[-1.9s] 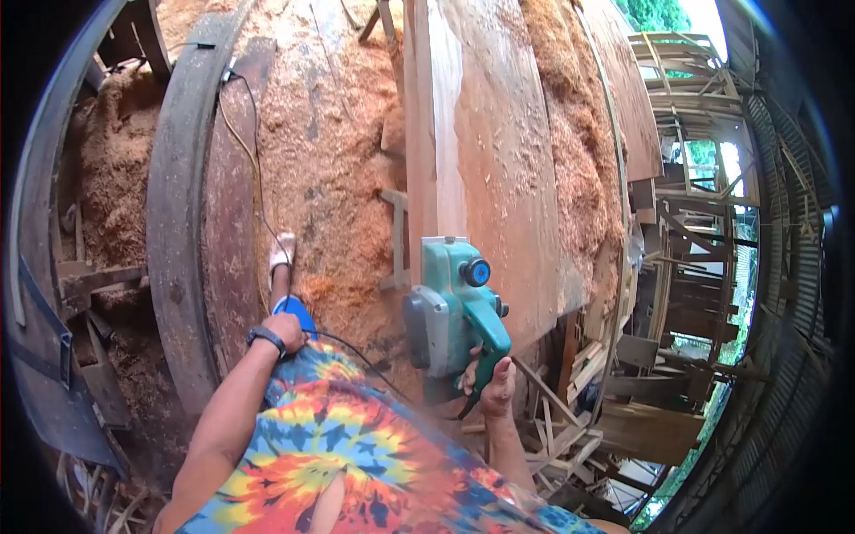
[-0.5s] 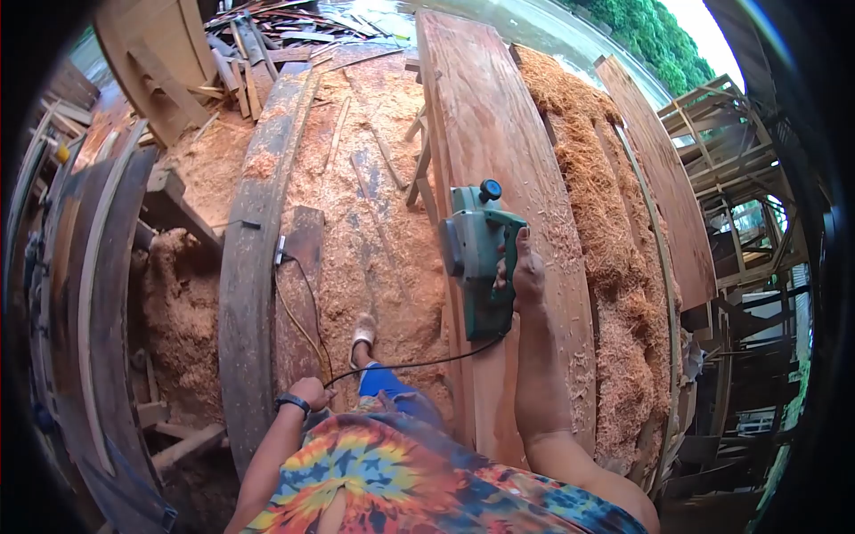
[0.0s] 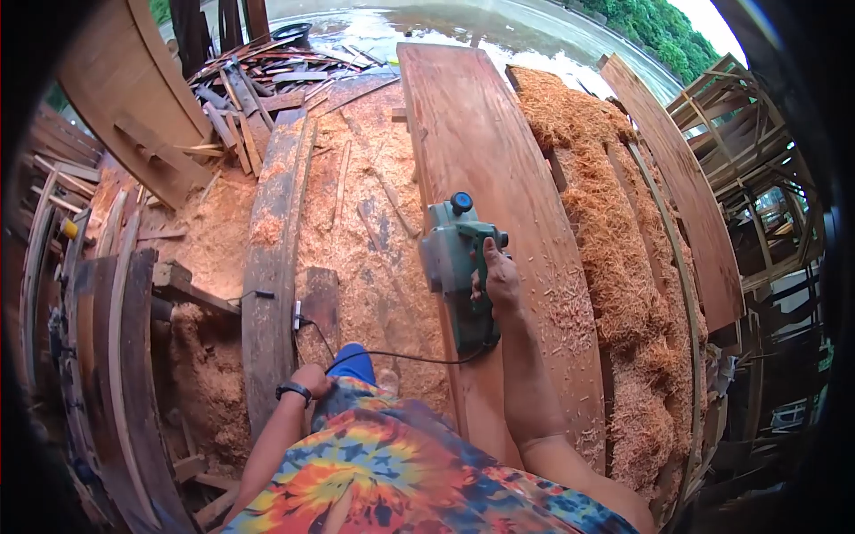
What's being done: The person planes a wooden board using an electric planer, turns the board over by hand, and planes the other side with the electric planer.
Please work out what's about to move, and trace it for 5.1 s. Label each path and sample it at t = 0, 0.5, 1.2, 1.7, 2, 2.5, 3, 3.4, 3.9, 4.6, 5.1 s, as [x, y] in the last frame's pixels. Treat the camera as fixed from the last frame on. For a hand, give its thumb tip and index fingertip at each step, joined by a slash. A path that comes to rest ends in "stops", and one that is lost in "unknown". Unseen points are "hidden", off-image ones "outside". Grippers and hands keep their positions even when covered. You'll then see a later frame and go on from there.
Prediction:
green electric planer: [462, 270] [453, 214] [419, 110] [417, 107] [416, 107] [416, 121] [411, 102] [417, 138] [413, 107] [413, 100] [418, 142]
black power cord: [405, 356] [410, 329] [390, 227] [389, 230] [388, 239] [387, 250] [391, 223] [391, 254] [391, 223] [394, 218] [396, 258]
left hand: [338, 379]/[320, 383] [358, 323]/[341, 325] [351, 224]/[336, 232] [350, 227]/[335, 234] [346, 236]/[331, 245] [342, 247]/[329, 256] [344, 247]/[331, 255] [352, 251]/[339, 258] stops
right hand: [491, 239]/[474, 258] [477, 187]/[464, 206] [441, 99]/[431, 121] [431, 100]/[425, 120] [432, 96]/[424, 115] [432, 111]/[425, 132] [428, 81]/[421, 100] [440, 130]/[432, 149] [430, 84]/[422, 102] [428, 68]/[422, 89] [447, 124]/[435, 151]

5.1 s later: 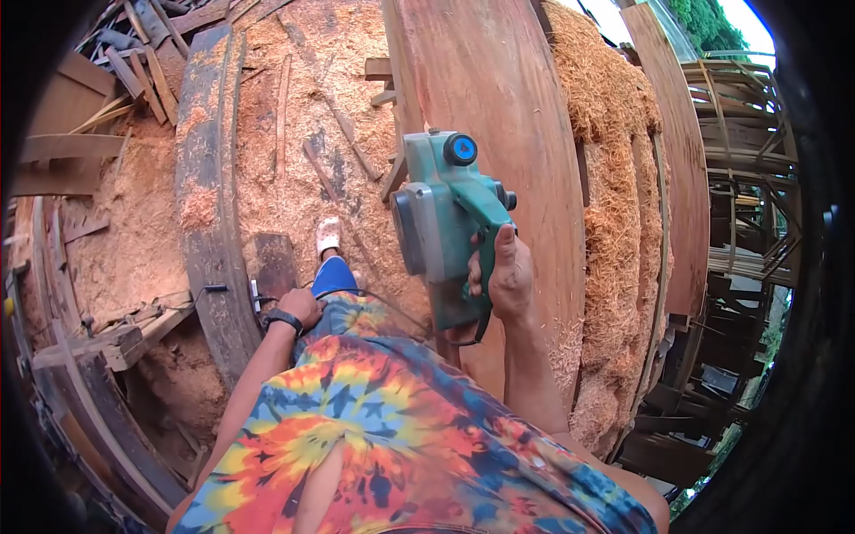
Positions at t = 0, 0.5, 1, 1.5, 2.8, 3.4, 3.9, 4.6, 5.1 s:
green electric planer: [450, 230] [437, 138] [432, 143] [451, 218] [444, 224] [437, 150] [482, 363] [439, 157] [421, 13]
black power cord: [385, 300] [372, 254] [371, 261] [377, 295] [393, 298] [375, 276] [375, 343] [394, 282] [354, 205]
left hand: [326, 304]/[308, 306] [324, 308]/[305, 316] [321, 299]/[302, 307] [315, 309]/[298, 315] [319, 296]/[308, 306] [323, 322]/[309, 329] [340, 320]/[332, 309] [334, 277]/[320, 276] [318, 268]/[311, 268]
right hand: [513, 225]/[475, 245] [483, 88]/[456, 123] [485, 94]/[455, 130] [505, 203]/[472, 231] [527, 219]/[482, 238] [498, 93]/[463, 112] [530, 417]/[499, 408] [514, 155]/[477, 188] outside

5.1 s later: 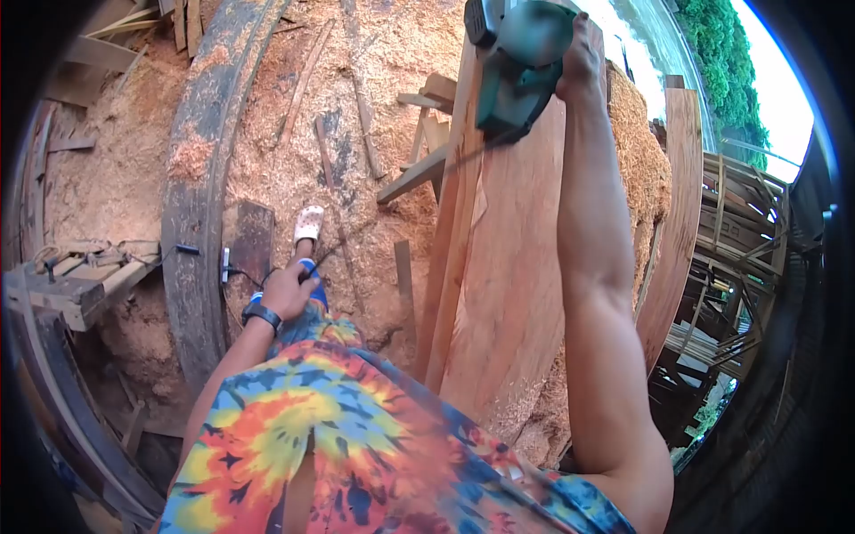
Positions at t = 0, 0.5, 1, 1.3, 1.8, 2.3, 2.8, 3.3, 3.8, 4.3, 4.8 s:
green electric planer: [518, 56] [469, 348] [431, 480] [437, 465] [466, 370] [460, 353] [420, 500] [422, 503] [450, 410] [435, 472] [415, 523]
black power cord: [367, 224] [361, 346] [349, 424] [354, 426] [368, 369] [353, 325] [345, 453] [359, 462] [349, 401] [346, 415] [350, 486]
left hand: [315, 282]/[305, 277] [299, 339]/[290, 335] [329, 406]/[325, 389] [323, 403]/[313, 391] [311, 382]/[299, 379] [296, 386]/[285, 381] [318, 438]/[312, 430] [326, 446]/[316, 436] [308, 433]/[297, 429] [306, 442]/[297, 438] [327, 473]/[322, 466]
right hand: [583, 18]/[549, 28] [535, 363]/[499, 362] [454, 515]/[432, 503] [468, 503]/[446, 486] [536, 368]/[498, 365] [537, 328]/[499, 324] [445, 529]/[427, 514] [445, 532]/[426, 515] [508, 407]/[475, 398] [478, 479]/[453, 467] outside

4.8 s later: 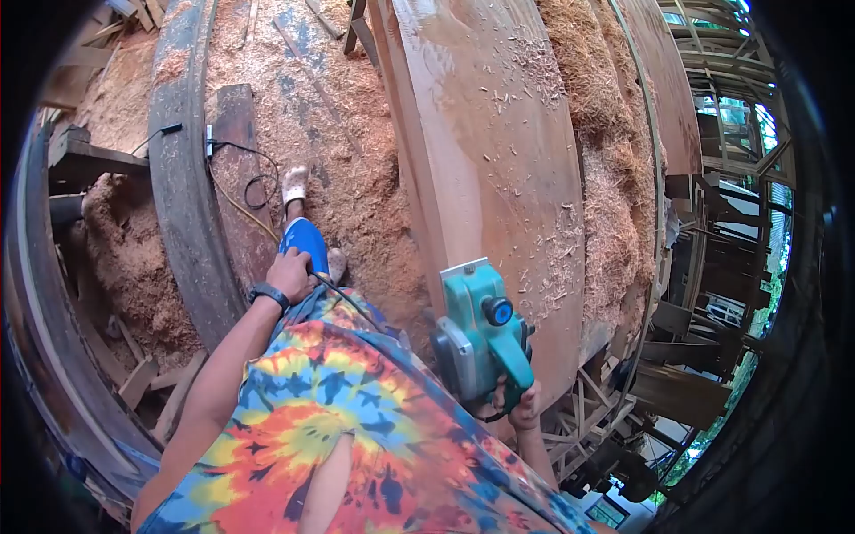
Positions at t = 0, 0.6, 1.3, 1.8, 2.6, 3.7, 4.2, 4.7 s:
green electric planer: [481, 336] [451, 180] outside [450, 130] [480, 380] [450, 156] [483, 394] [485, 428]
black power cord: [358, 307] [376, 253] [348, 93] [354, 234] [391, 369] [361, 241] [388, 379] [405, 403]
left hand: [312, 277]/[304, 267] [310, 265]/[297, 265] [279, 219]/[271, 229] [298, 284]/[287, 292] [347, 351]/[337, 344] [317, 325]/[309, 327] [342, 363]/[333, 356] [369, 375]/[365, 366]
right hand: [535, 391]/[500, 375] [532, 188]/[486, 207] outside [506, 87]/[467, 104] [520, 429]/[492, 406] [494, 60]/[459, 81] [523, 422]/[496, 408] [513, 473]/[490, 455]

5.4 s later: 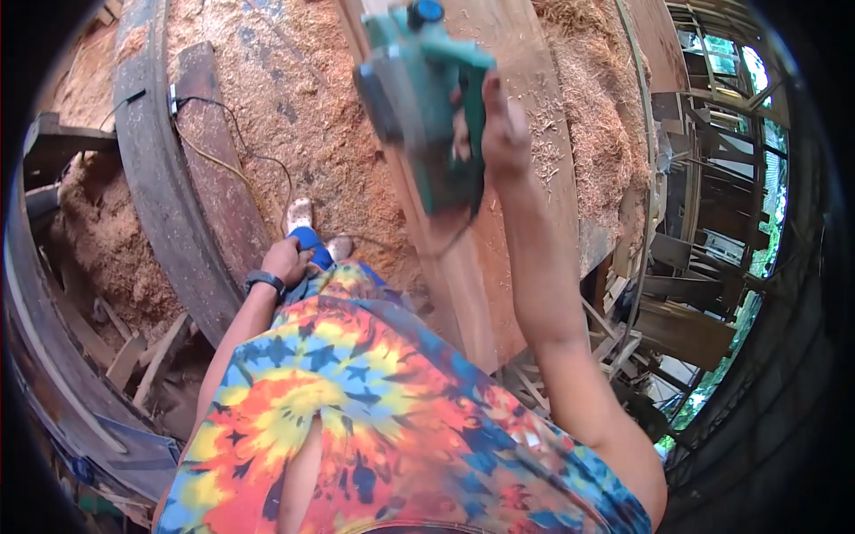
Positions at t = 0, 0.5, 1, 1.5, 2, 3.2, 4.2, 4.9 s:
green electric planer: [427, 104] [458, 233] [474, 322] [489, 398] [479, 353] [418, 101] [491, 390] [451, 199]
black power cord: [374, 243] [381, 287] [387, 326] [423, 382] [419, 359] [327, 171] [422, 390] [381, 277]

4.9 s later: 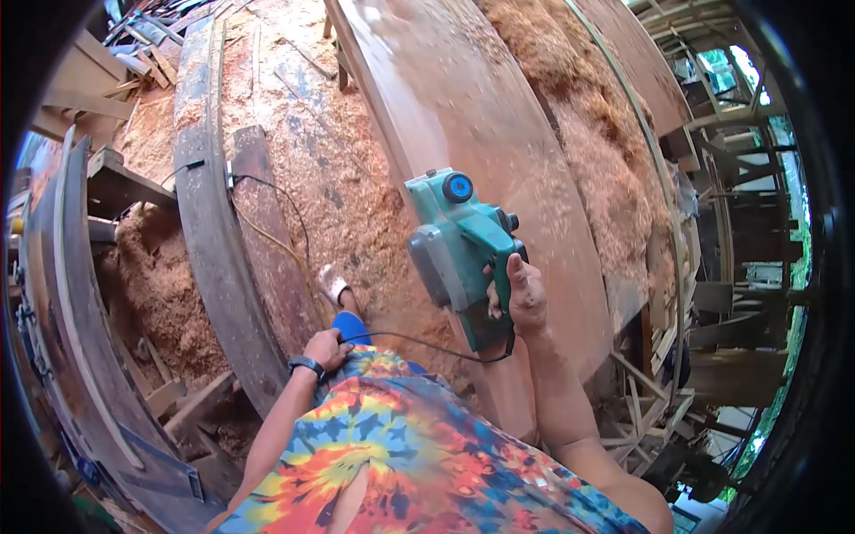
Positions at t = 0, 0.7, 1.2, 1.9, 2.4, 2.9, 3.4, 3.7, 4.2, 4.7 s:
green electric planer: [461, 251] [370, 43] outside [354, 1] outside outside outside stops
black power cord: [417, 342] [366, 201] [300, 76] [317, 162] [305, 85] [300, 12] outside outside outside outside
left hand: [349, 343]/[338, 339] [294, 238]/[283, 242] [258, 147]/[256, 154] [249, 162]/[239, 171] [252, 86]/[243, 95] [247, 32]/[243, 41] outside [236, 5]/[233, 12] outside [235, 2]/[232, 9]
right hand: [520, 254]/[489, 273] [403, 7]/[394, 41] outside outside/[379, 3] outside outside outside stops

